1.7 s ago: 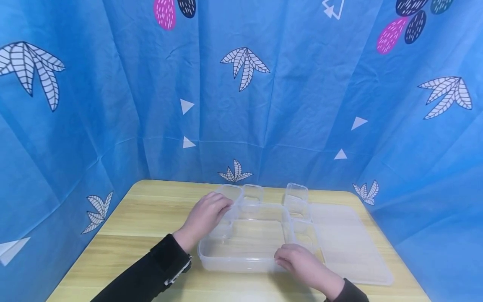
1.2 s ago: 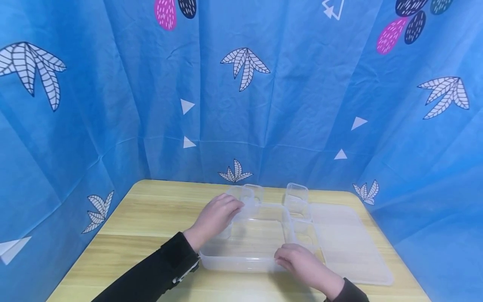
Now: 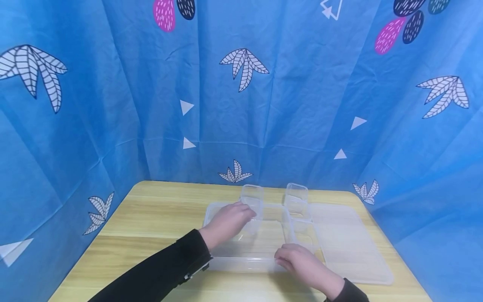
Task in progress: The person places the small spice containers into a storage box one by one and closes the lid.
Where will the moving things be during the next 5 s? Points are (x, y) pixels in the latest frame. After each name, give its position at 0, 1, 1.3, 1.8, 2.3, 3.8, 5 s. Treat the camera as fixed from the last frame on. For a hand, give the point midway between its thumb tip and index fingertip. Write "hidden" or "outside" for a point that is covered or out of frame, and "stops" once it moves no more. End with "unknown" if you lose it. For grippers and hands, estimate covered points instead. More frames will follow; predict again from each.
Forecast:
small clear plastic spice container: (242, 222) (243, 234) (243, 234) (243, 232) (244, 229) (244, 224) (246, 222)
left hand: (247, 218) (245, 230) (247, 233) (246, 235) (245, 233) (248, 227) (247, 218)

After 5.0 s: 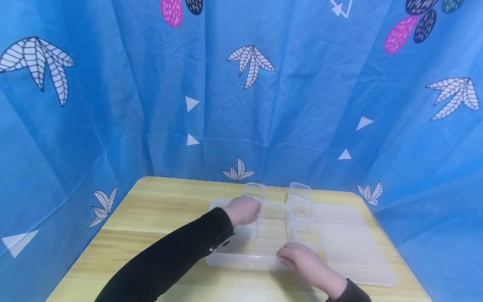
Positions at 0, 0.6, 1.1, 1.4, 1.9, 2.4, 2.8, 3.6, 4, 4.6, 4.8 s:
small clear plastic spice container: (255, 193) (255, 193) (255, 193) (255, 193) (256, 195) (258, 195) (255, 196) (250, 196) (250, 193) (246, 184) (244, 182)
left hand: (250, 217) (254, 200) (250, 196) (251, 198) (250, 198) (252, 198) (245, 198) (245, 198) (243, 194) (240, 186) (236, 184)

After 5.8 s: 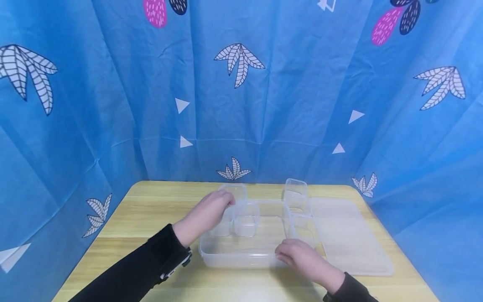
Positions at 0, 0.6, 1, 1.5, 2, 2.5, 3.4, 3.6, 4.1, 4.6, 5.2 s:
small clear plastic spice container: (233, 200) (227, 213) (223, 225) (221, 233) (220, 238) stops
left hand: (224, 205) (218, 218) (217, 230) (217, 238) (213, 244) (211, 249) (212, 253) (208, 253) (203, 253) (208, 252) (213, 247)

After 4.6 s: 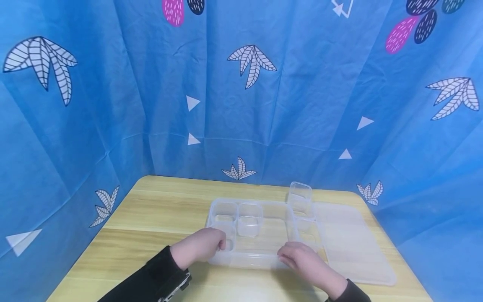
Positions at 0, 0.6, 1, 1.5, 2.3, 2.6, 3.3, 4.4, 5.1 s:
left hand: (212, 250) (218, 245) (213, 235) (205, 226) stops
right hand: (273, 261) (273, 260) (273, 261) (273, 260) (274, 259) (274, 260) (279, 251) (298, 240) (302, 246)

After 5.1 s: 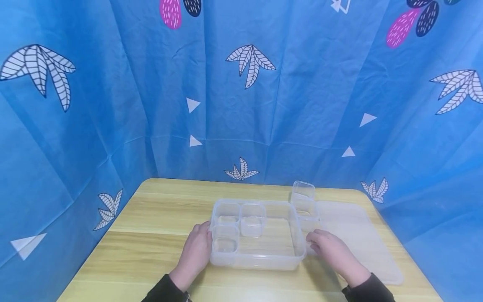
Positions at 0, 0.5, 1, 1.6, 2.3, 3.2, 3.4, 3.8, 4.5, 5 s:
small clear plastic spice container: (311, 234) (311, 234) (313, 235) (313, 230) (306, 221) (287, 218) (283, 219) (281, 224) (281, 231) (281, 231)
right hand: (306, 246) (307, 246) (309, 243) (311, 236) (305, 225) (282, 221) (280, 223) (277, 228) (276, 236) (279, 239)

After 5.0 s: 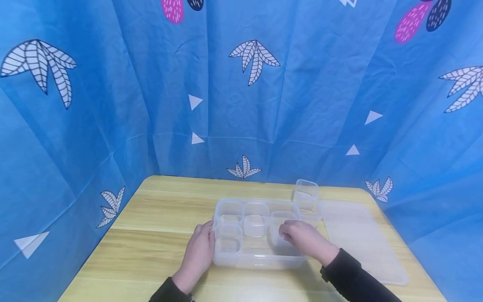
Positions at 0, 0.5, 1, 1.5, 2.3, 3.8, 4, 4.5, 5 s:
small clear plastic spice container: (284, 230) (284, 226) (283, 223) stops
right hand: (282, 238) (281, 235) (279, 231) (278, 228) (278, 228) (289, 216) (293, 214) (299, 212) (300, 215)

